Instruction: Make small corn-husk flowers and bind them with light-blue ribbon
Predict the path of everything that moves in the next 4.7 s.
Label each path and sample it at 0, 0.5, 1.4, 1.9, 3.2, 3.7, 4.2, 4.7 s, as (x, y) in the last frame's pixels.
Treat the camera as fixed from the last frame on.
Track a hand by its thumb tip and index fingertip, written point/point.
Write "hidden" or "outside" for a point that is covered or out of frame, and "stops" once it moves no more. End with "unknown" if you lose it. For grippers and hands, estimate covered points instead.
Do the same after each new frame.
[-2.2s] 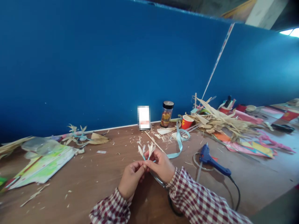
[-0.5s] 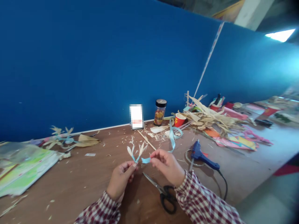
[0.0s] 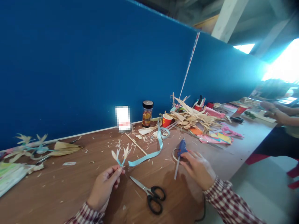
corn-husk flower with blue-wrapped stem: (117, 159) (119, 161) (118, 160) (116, 159) (119, 156) (122, 158) stops
corn-husk flower with blue-wrapped stem: (125, 156) (128, 157) (132, 156) (135, 154) (135, 153) (134, 153) (132, 156) (131, 156)
left hand: (123, 168)/(124, 170) (124, 169)/(125, 173) (123, 168)/(124, 168) (121, 168)/(122, 165) (123, 168)/(124, 164) (125, 169)/(124, 165) (127, 171)/(128, 165) (127, 171)/(127, 167)
right hand: (183, 162)/(180, 158) (135, 169)/(134, 164) (128, 161)/(127, 163) (130, 157)/(130, 159) (130, 158)/(130, 159) (130, 159)/(129, 160) (128, 162)/(128, 166) (127, 163)/(126, 164)

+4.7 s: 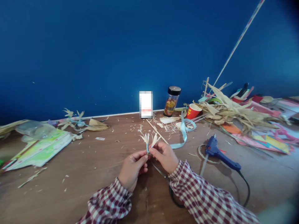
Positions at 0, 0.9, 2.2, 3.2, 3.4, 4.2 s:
left hand: (150, 156)/(150, 152) (151, 156)/(149, 151) (152, 157)/(152, 157) (151, 155)/(150, 161) (153, 157)/(153, 160) (152, 155)/(152, 159)
right hand: (150, 149)/(149, 149) (150, 149)/(150, 151) (149, 150)/(149, 152) (150, 150)/(149, 156) (150, 149)/(151, 156) (151, 147)/(151, 153)

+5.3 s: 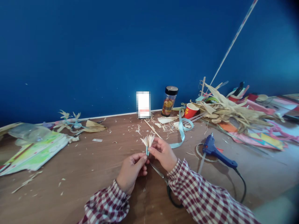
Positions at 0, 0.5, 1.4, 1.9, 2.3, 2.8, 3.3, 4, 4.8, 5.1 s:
right hand: (149, 149)/(149, 140) (149, 148)/(151, 140) (148, 148)/(149, 150) stops

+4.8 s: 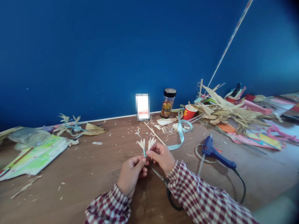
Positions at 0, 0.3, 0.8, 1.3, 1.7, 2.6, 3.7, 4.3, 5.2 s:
corn-husk flower with blue-wrapped stem: (143, 147) (142, 147) (136, 146) (135, 146) (138, 145) (138, 145) (131, 140) stops
blue hot glue gun: (212, 150) (212, 150) (212, 150) (212, 150) (213, 150) (237, 141) (158, 140) (155, 149) (155, 148)
left hand: (148, 158)/(148, 162) (147, 157)/(146, 154) (141, 154)/(141, 152) (137, 156)/(138, 152) (139, 157)/(140, 156) (141, 158)/(143, 155) (134, 152)/(133, 152) (134, 152)/(133, 153) (135, 152)/(135, 153)
right hand: (147, 151)/(150, 152) (148, 150)/(150, 151) (151, 151)/(153, 149) (172, 178)/(169, 172) (220, 158)/(220, 153) (251, 155)/(248, 144) (161, 146)/(154, 149) (159, 151)/(153, 158) (159, 152)/(155, 162)

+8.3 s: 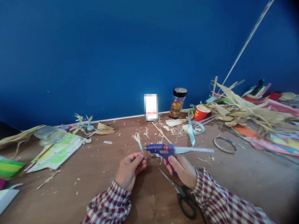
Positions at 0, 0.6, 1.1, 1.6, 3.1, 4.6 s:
corn-husk flower with blue-wrapped stem: (139, 142) (140, 141) (140, 142) (140, 142) (133, 140) (141, 150)
corn-husk flower with blue-wrapped stem: hidden hidden hidden hidden (161, 148) (159, 138)
blue hot glue gun: (165, 152) (165, 152) (165, 152) (166, 152) (234, 148) (234, 148)
left hand: (146, 154)/(144, 155) (145, 153)/(145, 156) (145, 154)/(145, 156) (145, 154)/(145, 156) (138, 154)/(134, 145) (149, 163)/(142, 155)
right hand: (169, 156)/(166, 165) (169, 156)/(166, 165) (169, 156)/(165, 165) (170, 156)/(165, 165) (245, 154)/(244, 141) (157, 142)/(157, 140)

